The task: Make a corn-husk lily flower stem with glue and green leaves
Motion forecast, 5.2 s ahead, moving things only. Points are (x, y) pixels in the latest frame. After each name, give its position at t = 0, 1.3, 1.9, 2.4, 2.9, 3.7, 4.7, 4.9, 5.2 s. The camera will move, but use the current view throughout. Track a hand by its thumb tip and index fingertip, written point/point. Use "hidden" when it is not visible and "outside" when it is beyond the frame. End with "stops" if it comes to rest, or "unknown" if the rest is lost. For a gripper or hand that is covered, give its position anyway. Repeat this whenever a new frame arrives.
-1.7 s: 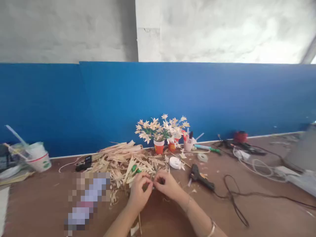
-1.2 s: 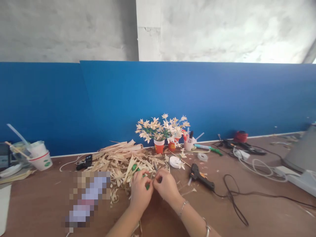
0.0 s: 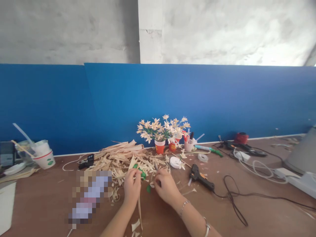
small corn-husk flower piece: (157, 176) (149, 173) (157, 172) (168, 166) (161, 171) (151, 177) (143, 171) (145, 172) (146, 171)
left hand: (139, 171)/(142, 174) (144, 175)/(145, 167) (145, 173)/(146, 168) (125, 169)/(122, 164) (131, 167)/(140, 162) (149, 174)/(149, 176) (144, 171)/(144, 170) (145, 171)/(146, 171) (148, 172)/(148, 172)
right hand: (157, 181)/(155, 185) (154, 174)/(153, 176) (160, 169)/(161, 173) (173, 164)/(173, 168) (162, 170)/(160, 172) (151, 182)/(154, 187) (210, 179)/(206, 170) (205, 184)/(201, 174) (205, 177)/(203, 173)

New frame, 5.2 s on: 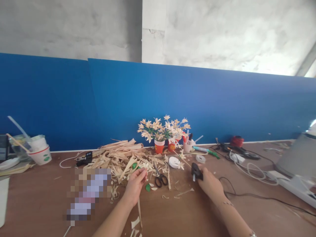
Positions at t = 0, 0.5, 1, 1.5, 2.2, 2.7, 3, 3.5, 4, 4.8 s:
black hot glue gun: (197, 172) (202, 166) (170, 176) (159, 182) (159, 183) stops
right hand: (202, 178)/(201, 173) (199, 170)/(199, 166) (171, 180)/(171, 179) (162, 186)/(162, 183) (162, 186)/(163, 185) (163, 186)/(163, 185) (163, 186)/(163, 185) (162, 186)/(162, 185) (163, 187)/(162, 185) (162, 189)/(162, 186)

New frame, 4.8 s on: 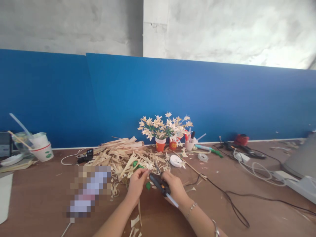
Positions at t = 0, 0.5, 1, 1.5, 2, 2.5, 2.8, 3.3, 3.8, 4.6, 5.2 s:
black hot glue gun: (159, 184) (174, 176) (197, 173) (200, 176) stops
right hand: (162, 187)/(162, 185) (182, 187)/(178, 178) (203, 181)/(201, 174) (159, 180)/(157, 183) (156, 177)/(154, 179) (157, 176)/(153, 175) (157, 174)/(153, 174) stops

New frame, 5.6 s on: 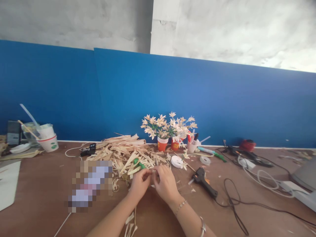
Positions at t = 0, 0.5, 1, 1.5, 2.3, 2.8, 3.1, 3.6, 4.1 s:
right hand: (156, 174)/(153, 171) (155, 175)/(152, 172) (158, 169)/(158, 173) (158, 172)/(158, 177) (157, 173)/(157, 178) (159, 175)/(157, 171) (155, 177)/(153, 177) (156, 176)/(154, 177) (157, 176)/(155, 172)

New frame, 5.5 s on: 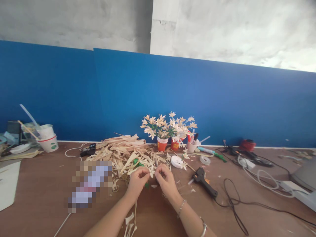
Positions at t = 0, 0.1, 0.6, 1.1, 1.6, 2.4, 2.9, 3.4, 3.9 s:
black hot glue gun: (202, 179) (202, 179) (202, 179) (202, 179) (201, 176) (177, 171) (158, 178) stops
right hand: (157, 172)/(157, 177) (158, 171)/(158, 176) (158, 171)/(158, 174) (185, 159)/(183, 158) (207, 184)/(205, 175) (178, 174)/(176, 172) (161, 184)/(161, 181) stops

